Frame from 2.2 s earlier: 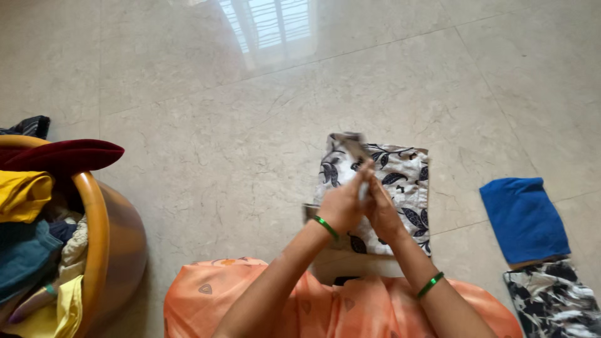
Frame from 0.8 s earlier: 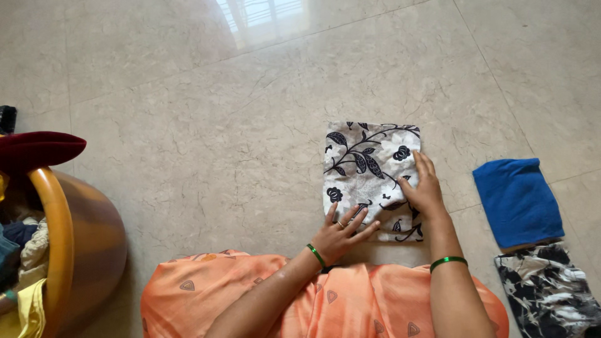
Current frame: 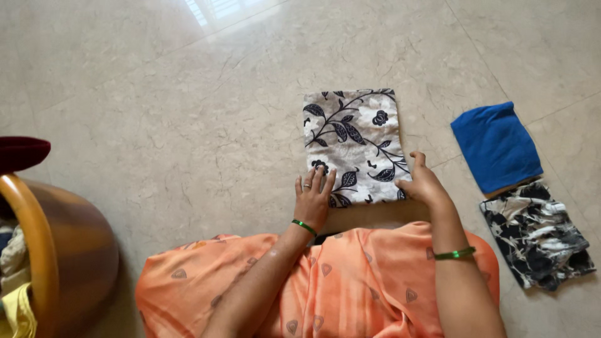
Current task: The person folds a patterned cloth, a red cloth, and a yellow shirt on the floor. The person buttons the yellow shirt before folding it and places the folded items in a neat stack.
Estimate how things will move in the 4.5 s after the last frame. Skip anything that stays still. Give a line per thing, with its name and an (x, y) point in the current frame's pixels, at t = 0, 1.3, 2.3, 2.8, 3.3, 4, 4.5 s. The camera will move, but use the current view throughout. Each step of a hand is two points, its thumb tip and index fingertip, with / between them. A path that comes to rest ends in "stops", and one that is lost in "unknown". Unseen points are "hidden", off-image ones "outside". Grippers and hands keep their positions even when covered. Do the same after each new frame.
white cloth with black floral pattern: (355, 147) (317, 187) (309, 186) (308, 182) (306, 150) (297, 178) (305, 185)
left hand: (324, 194)/(333, 170) (288, 197)/(292, 176) (281, 189)/(267, 157) (248, 160)/(249, 150) (234, 147)/(236, 139) (237, 152)/(236, 150) (249, 183)/(239, 174)
right hand: (397, 184)/(416, 155) (301, 223)/(306, 201) (287, 168)/(287, 145) (340, 148)/(339, 128) (373, 132)/(373, 119) (349, 150)/(347, 144) (366, 179)/(360, 179)

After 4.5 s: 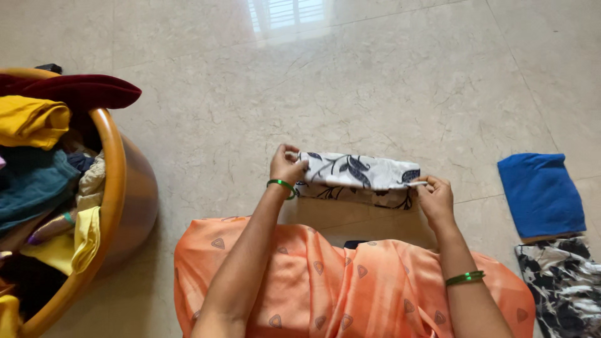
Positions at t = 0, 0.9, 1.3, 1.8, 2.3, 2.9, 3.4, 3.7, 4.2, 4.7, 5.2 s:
white cloth with black floral pattern: (357, 178) (349, 180) (350, 183) (347, 179) (364, 178) (392, 186) (391, 186) (395, 185) (389, 181) (383, 181) (453, 136)
left hand: (305, 165)/(296, 154) (296, 163)/(273, 138) (347, 184)/(355, 159) (310, 164)/(295, 146) (319, 170)/(302, 166) (380, 186)/(380, 176) (378, 204)/(383, 178) (382, 183)/(384, 157) (374, 166)/(373, 148) (353, 170)/(348, 145) (349, 175)/(348, 157)
right hand: (417, 185)/(412, 184) (390, 202)/(392, 188) (358, 188)/(361, 163) (373, 176)/(399, 157) (343, 178)/(360, 155) (400, 180)/(392, 173) (407, 179)/(420, 168) (409, 177)/(421, 164) (371, 181)/(386, 156) (371, 178)/(387, 153) (413, 157)/(420, 135)

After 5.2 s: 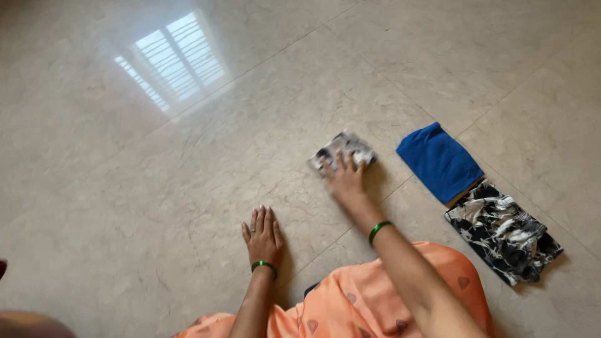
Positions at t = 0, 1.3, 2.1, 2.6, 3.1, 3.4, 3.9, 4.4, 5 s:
white cloth with black floral pattern: (342, 153) (386, 124) stops
red floral shorts: hidden outside outside outside (36, 267) (265, 248) (280, 252) (289, 235) (272, 202)
left hand: (275, 224)/(267, 207) (269, 303)/(264, 288) outside outside outside outside outside (204, 297)/(210, 290) (225, 279)/(232, 267)
right hand: (326, 179)/(323, 157) (286, 280)/(280, 264) (289, 277)/(284, 267) (291, 278)/(287, 268) (288, 285)/(284, 274) (303, 322)/(289, 268) (304, 314)/(298, 306) (299, 265)/(296, 256) (310, 258)/(298, 242)

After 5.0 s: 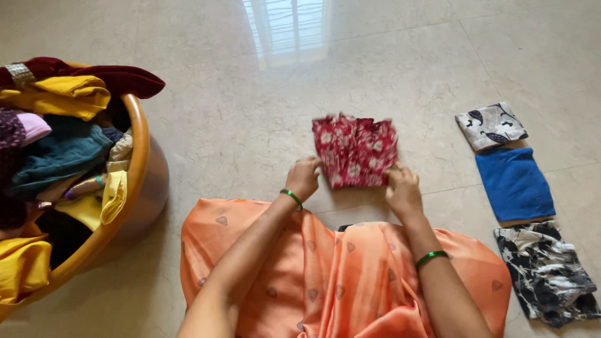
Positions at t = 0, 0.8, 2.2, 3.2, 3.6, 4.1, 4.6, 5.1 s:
red floral shorts: (355, 151) (345, 165) (361, 155) (358, 157) (358, 153) (361, 154) (360, 156) (353, 163)
left hand: (315, 172)/(325, 166) (306, 175)/(306, 168) (339, 147)/(340, 138) (360, 201)/(362, 190) (356, 199)/(360, 185) (371, 206)/(376, 182) (368, 205)/(377, 196) (353, 171)/(335, 153)
right hand: (389, 187)/(384, 170) (350, 207)/(343, 198) (375, 185)/(382, 180) (387, 157)/(394, 153) (385, 144)/(387, 144) (389, 143)/(391, 139) (380, 184)/(367, 171) (361, 184)/(361, 177)

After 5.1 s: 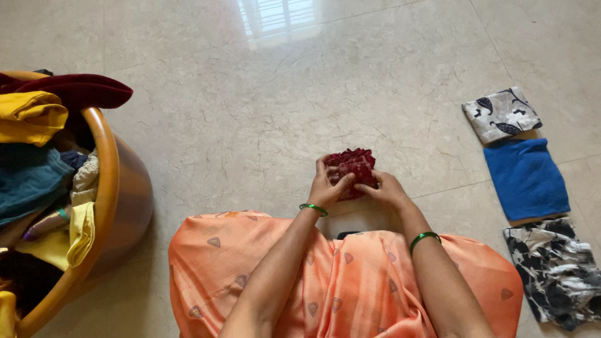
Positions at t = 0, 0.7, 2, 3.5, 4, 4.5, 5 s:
red floral shorts: (350, 171) (345, 161) (475, 52) (452, 103) stops
yellow collared shirt: (7, 313) (7, 313) (7, 313) (7, 313) (7, 313) (7, 313) outside
left hand: (350, 177)/(330, 155) (335, 171)/(320, 150) (374, 193)/(361, 165) (342, 233)/(337, 229) (347, 257)/(345, 250) (57, 317)/(43, 319) outside
right hand: (359, 188)/(359, 179) (343, 191)/(345, 181) (444, 93)/(457, 76) (344, 212)/(349, 213) (340, 218)/(334, 212) (334, 234)/(334, 222) (285, 293)/(274, 278)

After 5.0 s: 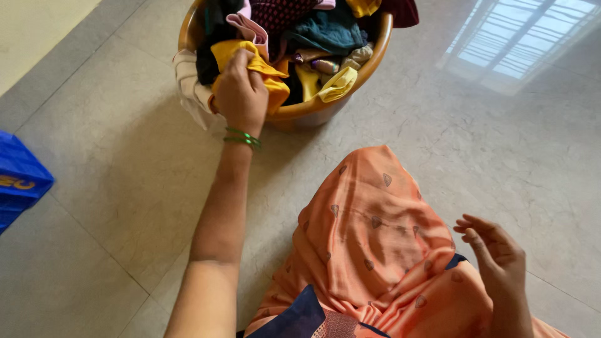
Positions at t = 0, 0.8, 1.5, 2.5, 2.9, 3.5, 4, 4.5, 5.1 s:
yellow collared shirt: (252, 77) (385, 165) (440, 200) (465, 219) (512, 165) (475, 209) (476, 214) (550, 211) (516, 202)
left hand: (253, 64)/(250, 52) (507, 236)/(515, 227) (405, 214)/(433, 180) (498, 227)/(487, 209) (504, 212)/(558, 222) (577, 174)/outside (549, 174)/outside (568, 128)/(569, 119) (546, 94)/(584, 76)
right hand: (471, 231)/(466, 216) (469, 237)/(535, 212) (513, 247)/(515, 234) (480, 252)/(481, 242) outside (513, 263)/(562, 234) (536, 245)/(541, 238) outside outside

